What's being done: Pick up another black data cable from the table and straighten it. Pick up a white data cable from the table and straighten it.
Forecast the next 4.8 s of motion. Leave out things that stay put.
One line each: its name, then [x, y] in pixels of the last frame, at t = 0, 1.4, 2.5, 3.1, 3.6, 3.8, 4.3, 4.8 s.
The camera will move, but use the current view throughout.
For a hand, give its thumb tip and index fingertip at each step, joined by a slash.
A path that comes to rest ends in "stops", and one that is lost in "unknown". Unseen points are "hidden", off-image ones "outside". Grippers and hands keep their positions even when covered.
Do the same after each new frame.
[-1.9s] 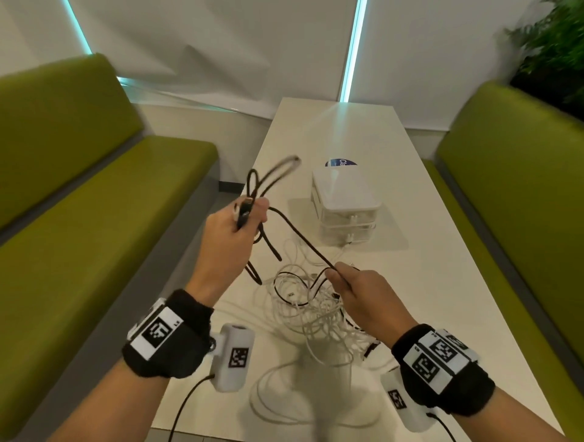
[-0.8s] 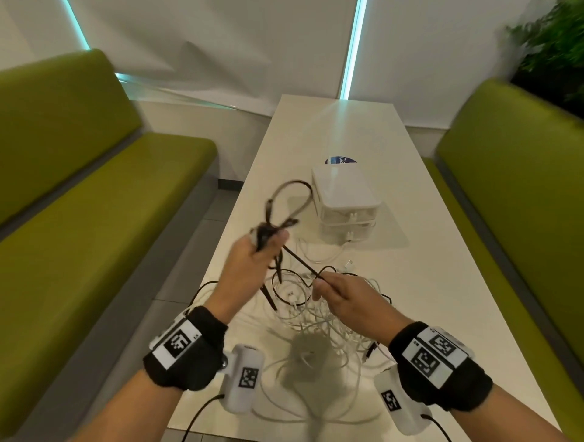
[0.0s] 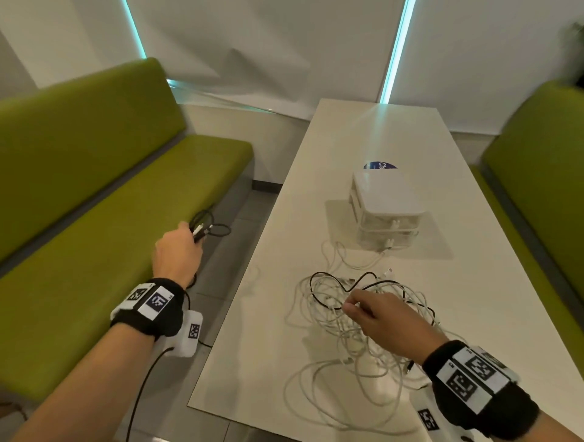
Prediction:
black data cable: [204, 228] [303, 242] [324, 274] [333, 251] [352, 265] [341, 252] [353, 242] [324, 232]
white data cable: hidden hidden [342, 283] [353, 261] [344, 257] [351, 277] [372, 260] [351, 259]
tangle of white and black cables: [356, 324] [362, 324] [363, 328] [366, 327] [384, 332] [385, 329] [381, 331] [374, 333]
left hand: [201, 236]/[189, 239] [315, 237]/[319, 257] [337, 305]/[326, 292] [365, 264]/[366, 259] [378, 259]/[374, 277] [357, 237]/[371, 272] [373, 234]/[380, 258] [345, 220]/[331, 260]
right hand: [341, 306]/[348, 317] [351, 306]/[355, 316] [356, 301]/[354, 301] [356, 286]/[345, 293] [351, 296]/[348, 303] [347, 294]/[357, 309] [365, 290]/[377, 304] [376, 280]/[384, 302]

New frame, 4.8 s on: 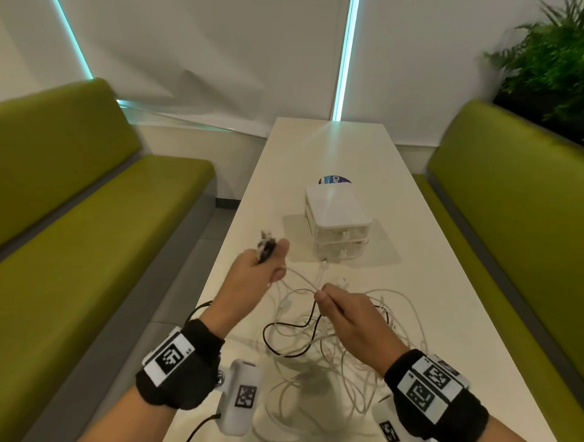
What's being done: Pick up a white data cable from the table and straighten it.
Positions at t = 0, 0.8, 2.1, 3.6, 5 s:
black data cable: [266, 251] [241, 246] [312, 298] [236, 247] [259, 240]
white data cable: [297, 275] [290, 249] [318, 291] [294, 239] [290, 245]
tangle of white and black cables: [321, 346] [317, 344] [326, 359] [322, 350] [321, 355]
left hand: [286, 238]/[275, 278] [246, 233]/[257, 234] [307, 298]/[325, 289] [244, 236]/[257, 237] [277, 230]/[294, 248]
right hand: [319, 294]/[331, 314] [322, 297]/[345, 316] [328, 301]/[324, 313] [331, 299]/[338, 320] [325, 305]/[331, 325]

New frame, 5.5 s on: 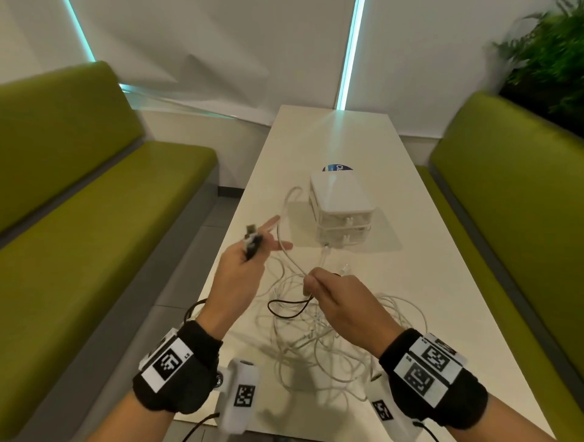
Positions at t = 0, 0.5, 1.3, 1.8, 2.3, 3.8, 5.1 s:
black data cable: [253, 246] [191, 239] [131, 229] [217, 252] [278, 280] [326, 222] [311, 241]
white data cable: [281, 228] [214, 240] [158, 249] [217, 244] hidden hidden hidden
white data cable: hidden hidden hidden hidden hidden [334, 209] [326, 256]
tangle of white and black cables: [324, 333] [324, 327] [324, 330] [324, 330] [333, 331] [340, 327] [340, 320]
left hand: [270, 230]/[292, 235] [203, 234]/[210, 236] [131, 235]/[135, 235] [222, 248]/[231, 253] [284, 296]/[269, 292] [357, 211]/[351, 229] [321, 239]/[314, 261]
right hand: [307, 276]/[306, 293] [284, 291]/[288, 297] [287, 297]/[292, 306] [291, 301]/[295, 308] [304, 303]/[306, 310] [331, 255]/[314, 237] [336, 260]/[342, 284]

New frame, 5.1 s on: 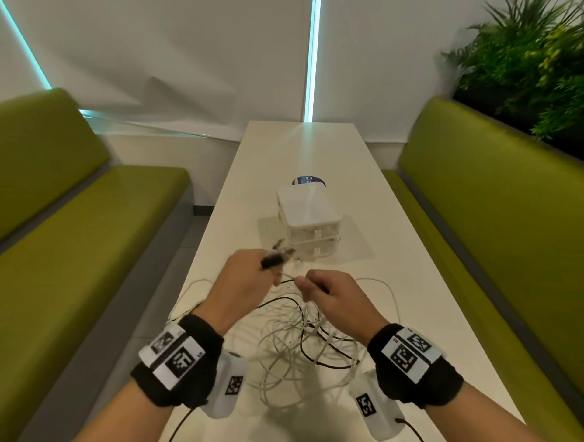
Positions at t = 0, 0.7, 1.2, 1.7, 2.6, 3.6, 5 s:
black data cable: [272, 261] [244, 255] [285, 274] [278, 277] [279, 284] [241, 285] [104, 293]
white data cable: [287, 275] [286, 242] [300, 248] [310, 268] [281, 264] [255, 270] [117, 290]
tangle of white and black cables: [306, 342] [305, 338] [308, 354] [305, 354] [298, 352] [292, 350] [278, 323]
left hand: [282, 257]/[276, 282] [255, 239]/[270, 223] [289, 271]/[305, 277] [290, 270]/[310, 268] [293, 279]/[296, 293] [257, 279]/[270, 281] [101, 298]/[95, 307]
right hand: [297, 279]/[306, 303] [309, 272]/[315, 301] [295, 287]/[296, 304] [298, 284]/[312, 313] [292, 273]/[301, 298] [283, 280]/[290, 309] [196, 309]/[198, 319]

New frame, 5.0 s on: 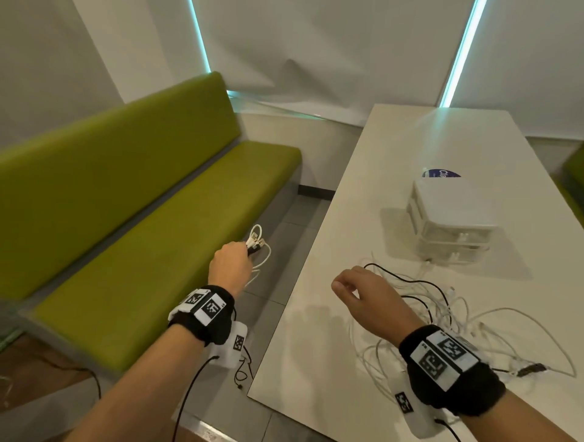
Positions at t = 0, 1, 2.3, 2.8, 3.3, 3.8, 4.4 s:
black data cable: [252, 248] [315, 246] [417, 300] [411, 297] [386, 269] [360, 254] [392, 299]
white data cable: [261, 248] [320, 235] hidden hidden hidden hidden hidden
white data cable: hidden hidden [458, 311] [435, 289] [400, 255] [376, 293] [409, 290]
tangle of white and black cables: [420, 324] [428, 351] [447, 364] [438, 360] [438, 360] [426, 349] [439, 361]
left hand: [250, 252]/[244, 258] [324, 238]/[328, 259] [453, 298]/[450, 309] [428, 307]/[419, 321] [409, 250]/[423, 282] [385, 235]/[400, 263] [396, 294]/[406, 298]
right hand: [334, 284]/[334, 293] [385, 283]/[381, 290] [448, 309]/[463, 332] [441, 287]/[426, 279] [425, 290]/[428, 246] [389, 304]/[417, 328] [409, 300]/[425, 307]

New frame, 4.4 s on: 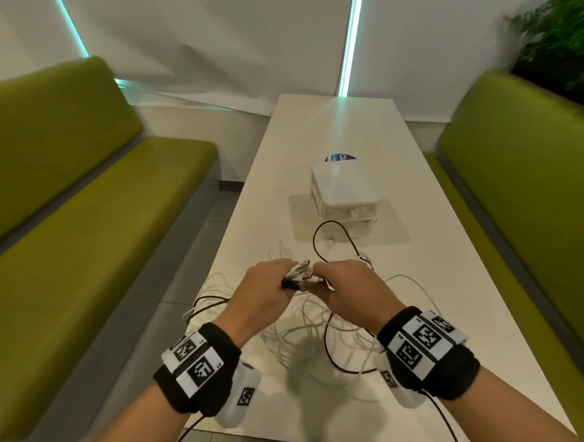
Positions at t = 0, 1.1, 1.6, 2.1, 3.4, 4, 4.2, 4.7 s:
black data cable: [290, 283] [287, 271] [278, 274] [269, 264] [272, 286] [276, 278] [252, 255] [202, 239]
white data cable: [304, 272] [301, 274] [302, 274] [296, 265] [313, 278] [301, 275] [285, 254] [236, 230]
tangle of white and black cables: [328, 333] [328, 339] [329, 340] [329, 339] [329, 342] [331, 344] [329, 339] [324, 334]
left hand: [293, 277]/[302, 279] [291, 267]/[288, 265] [289, 274]/[304, 261] [281, 258]/[298, 263] [271, 283]/[301, 250] [283, 276]/[305, 269] [266, 250]/[282, 252] [216, 231]/[232, 226]
right hand: [302, 281]/[319, 285] [305, 287]/[323, 302] [316, 279]/[331, 300] [310, 286]/[324, 304] [331, 288]/[323, 292] [312, 291]/[319, 299] [323, 285]/[315, 287] [336, 275]/[336, 281]

